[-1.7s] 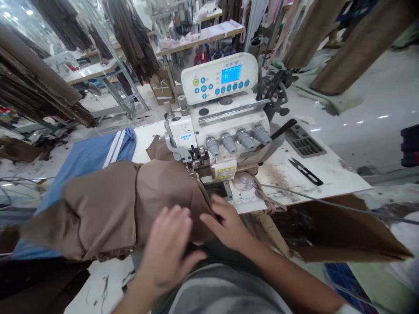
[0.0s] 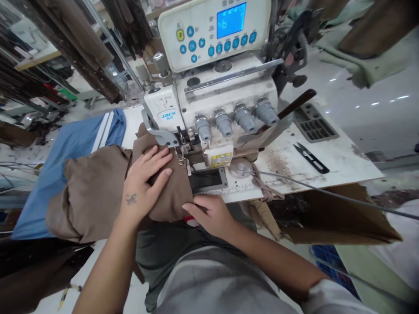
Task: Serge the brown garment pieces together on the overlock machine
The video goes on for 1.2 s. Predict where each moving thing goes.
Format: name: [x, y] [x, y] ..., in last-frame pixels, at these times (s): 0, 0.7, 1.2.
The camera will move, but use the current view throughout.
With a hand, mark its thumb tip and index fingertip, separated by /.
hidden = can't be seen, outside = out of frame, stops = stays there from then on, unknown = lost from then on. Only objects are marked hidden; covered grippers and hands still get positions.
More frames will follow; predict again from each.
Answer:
left hand: [169, 169]/[173, 155] [176, 188]/[178, 172] unknown
right hand: [183, 204]/[202, 214] [184, 195]/[188, 207] [186, 185]/[184, 192]

